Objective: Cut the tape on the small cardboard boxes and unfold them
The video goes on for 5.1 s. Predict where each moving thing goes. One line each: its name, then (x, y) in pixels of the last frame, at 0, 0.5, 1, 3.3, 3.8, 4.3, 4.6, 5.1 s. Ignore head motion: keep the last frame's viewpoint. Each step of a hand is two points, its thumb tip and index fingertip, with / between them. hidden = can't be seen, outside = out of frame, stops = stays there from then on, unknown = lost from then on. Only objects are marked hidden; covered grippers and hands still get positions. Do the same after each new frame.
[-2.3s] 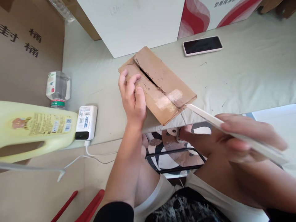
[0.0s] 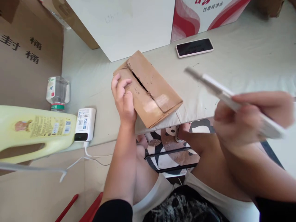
small brown cardboard box: (149, 89) (152, 89) (151, 90) outside hidden hidden hidden hidden
small brown cardboard box: (79, 25) (79, 25) (79, 25) (79, 25) (79, 25) (43, 58) (79, 100) (104, 105)
white utility knife: (236, 103) (181, 87) stops
left hand: (127, 92)/(129, 84) (114, 91)/(127, 92) (103, 94)/(125, 92) (120, 89)/(126, 95) (99, 93)/(106, 105) (77, 99)/(83, 111) (54, 117)/(58, 121) (60, 100)/(89, 91)
right hand: (218, 105)/(202, 101) (178, 110)/(173, 102) (173, 120)/(169, 94) outside (176, 76)/(175, 75) (82, 72)/(77, 69) (121, 95)/(115, 85) (171, 107)/(175, 92)

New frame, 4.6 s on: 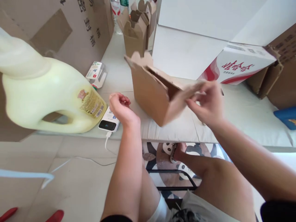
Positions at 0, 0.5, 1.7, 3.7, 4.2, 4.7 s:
small brown cardboard box: (157, 91) (181, 106) (158, 125) (190, 98) (181, 110) (172, 112)
left hand: (116, 95)/(119, 100) (153, 86)/(164, 88) (166, 94)/(170, 92) (189, 108)/(179, 120) (183, 97)/(175, 89) (180, 102)/(183, 98)
right hand: (186, 100)/(194, 93) (217, 122)/(227, 112) (216, 121)/(205, 117) (227, 132)/(225, 114) (218, 135)/(215, 126) (201, 122)/(199, 116)

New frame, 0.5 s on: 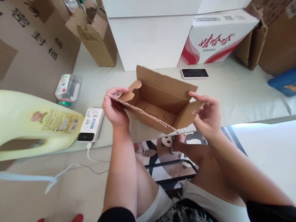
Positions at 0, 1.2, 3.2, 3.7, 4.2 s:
small brown cardboard box: (157, 102) (149, 123) (173, 90) (166, 104) (159, 108)
left hand: (101, 95)/(122, 92) (132, 95)/(137, 92) (161, 104)/(160, 116) (148, 95)/(143, 86) (150, 100)/(153, 95)
right hand: (188, 113)/(194, 102) (191, 112)/(182, 109) (198, 123)/(193, 104) (191, 128)/(186, 119) (184, 113)/(183, 107)

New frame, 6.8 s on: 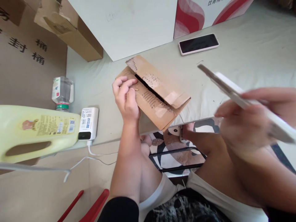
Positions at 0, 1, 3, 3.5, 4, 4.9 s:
small brown cardboard box: (155, 92) (146, 85) (157, 89) (149, 99) (142, 89) (145, 102)
white utility knife: (245, 104) (181, 94) stops
right hand: (220, 110)/(212, 100) (179, 101)/(176, 97) (199, 86)/(194, 92) (198, 85)/(196, 95) (191, 87)/(189, 87) (171, 121)/(180, 123)

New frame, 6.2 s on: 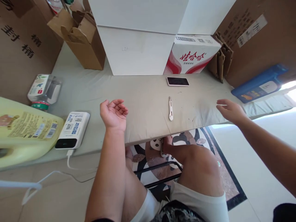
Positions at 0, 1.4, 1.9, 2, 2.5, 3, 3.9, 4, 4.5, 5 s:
small brown cardboard box: (82, 42) (84, 47) (113, 93) (126, 109) (155, 104) (157, 109) (148, 103) (155, 93) (161, 101) (152, 107)
left hand: (107, 99)/(119, 101) (86, 116)/(84, 112) (66, 113)/(61, 110) (67, 107)/(68, 102) (110, 96)/(130, 95) (134, 94)/(127, 91) (114, 99)/(120, 96) (124, 100)/(127, 101) (155, 118)/(150, 127) (141, 101)/(135, 93)
right hand: (217, 107)/(217, 105) (89, 62)/(86, 54) (135, 100)/(140, 88) (153, 111)/(160, 101) (179, 113)/(188, 98) (181, 111)/(180, 101) (181, 109)/(171, 106) (180, 113)/(170, 106) (185, 113)/(178, 106) (179, 115)/(171, 109)

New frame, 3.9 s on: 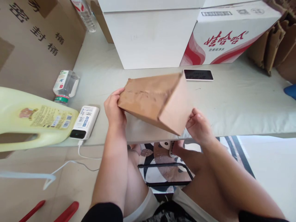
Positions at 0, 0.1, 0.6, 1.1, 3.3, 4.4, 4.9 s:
small brown cardboard box: (155, 102) (163, 90) (168, 101) (159, 107) (157, 107) (160, 110) (158, 111)
white utility knife: (179, 117) (179, 117) (179, 117) (179, 117) (196, 151) (205, 161) (221, 130)
left hand: (118, 96)/(124, 92) (129, 96)/(133, 98) (161, 120)/(155, 128) (144, 100)/(140, 90) stops
right hand: (194, 113)/(182, 107) (192, 119)/(180, 107) (198, 120)/(190, 108) (190, 122)/(180, 112) (188, 144)/(181, 140) (197, 150)/(187, 147) (222, 130)/(217, 117)

